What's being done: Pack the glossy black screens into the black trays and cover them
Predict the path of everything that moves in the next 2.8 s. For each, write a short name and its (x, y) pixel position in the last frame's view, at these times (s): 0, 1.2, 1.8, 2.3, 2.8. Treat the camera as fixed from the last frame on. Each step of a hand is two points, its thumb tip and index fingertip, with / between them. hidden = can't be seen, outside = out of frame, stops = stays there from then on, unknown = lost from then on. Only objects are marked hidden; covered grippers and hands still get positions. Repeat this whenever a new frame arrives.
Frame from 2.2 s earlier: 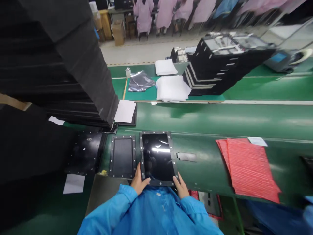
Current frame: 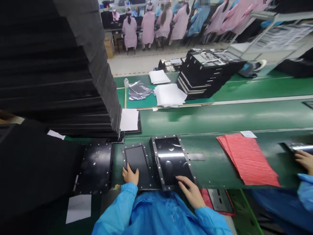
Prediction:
black studded tray cover: (137, 166) (181, 165) (175, 161) (175, 161) hidden
black studded tray cover: (94, 168) (94, 168) (99, 167) (120, 177) (170, 163)
left hand: (133, 169)/(125, 163) (184, 193)/(180, 182) (86, 170)/(81, 168) (104, 181)/(104, 176) (148, 150)/(147, 149)
right hand: (178, 181)/(174, 178) (202, 165)/(191, 163) (152, 172)/(149, 170) (129, 177)/(131, 173) unknown

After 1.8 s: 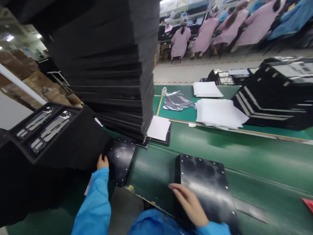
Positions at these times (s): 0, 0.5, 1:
black studded tray cover: (120, 160) (135, 178) (199, 192)
left hand: (110, 158)/(108, 155) (121, 174)/(121, 170) (173, 165)/(172, 163)
right hand: (173, 190)/(169, 187) (144, 182)/(146, 180) unknown

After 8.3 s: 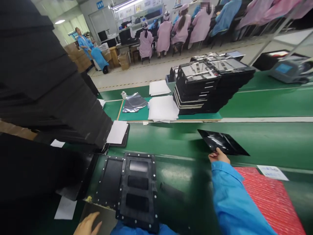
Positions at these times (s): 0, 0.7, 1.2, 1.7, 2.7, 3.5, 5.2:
black studded tray cover: (112, 181) (112, 181) (112, 181) (112, 181) (112, 181) (113, 179) (137, 182)
black studded tray: (138, 189) (138, 189) (135, 185) (139, 189) (138, 189) (145, 187) hidden
glossy black screen: (224, 143) (138, 184) (131, 184) (137, 186) (135, 186) (142, 185) hidden
right hand: (213, 150)/(218, 152) (152, 199)/(156, 195) (149, 207)/(158, 197) (150, 178)/(156, 166) (140, 164)/(136, 162) (156, 210)/(163, 202) (110, 193)/(113, 188)

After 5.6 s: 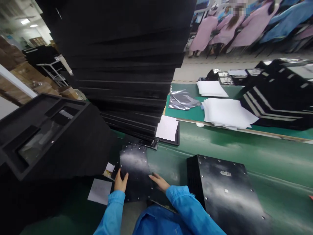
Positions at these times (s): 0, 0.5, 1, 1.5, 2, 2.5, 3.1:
black studded tray cover: (135, 172) (193, 194) (254, 210) (258, 210) (258, 210) (258, 210) (196, 191)
flat metal pry tool: (265, 217) (265, 217) (265, 217) (261, 215) (274, 212) (266, 214) (273, 213)
left hand: (124, 172)/(120, 168) (168, 179)/(165, 172) (243, 212)/(236, 197) (270, 232)/(255, 204) outside/(252, 202) outside/(252, 200) (206, 199)/(191, 171)
right hand: (147, 174)/(148, 173) (216, 208)/(212, 198) (277, 217)/(274, 204) (260, 219)/(249, 207) (274, 215)/(265, 204) (279, 223)/(264, 210) (254, 218)/(243, 195)

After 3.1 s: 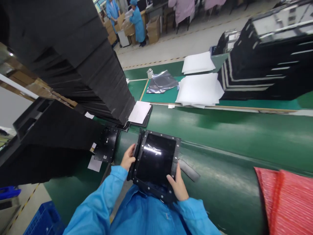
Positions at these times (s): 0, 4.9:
black studded tray cover: (135, 155) (131, 150)
left hand: (133, 157)/(134, 142) (151, 188)/(152, 171)

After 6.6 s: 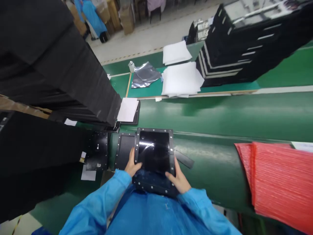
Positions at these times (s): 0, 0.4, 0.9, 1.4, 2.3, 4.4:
black studded tray cover: (126, 151) (126, 151) (126, 151) (126, 151) (125, 153) (165, 146)
glossy black screen: (155, 159) (154, 155) (155, 158) (149, 155) (151, 157) hidden
black studded tray cover: (97, 150) (97, 150) (97, 150) (97, 150) (97, 150) (109, 152)
left hand: (141, 156)/(135, 142) (142, 129)/(142, 124) (150, 190)/(154, 185) (147, 186)/(152, 179) (126, 165)/(127, 155) (100, 158)/(100, 157)
right hand: (165, 163)/(171, 149) (165, 130)/(165, 128) (161, 132)/(158, 128) (155, 139)/(152, 134) (143, 179)/(143, 165) unknown

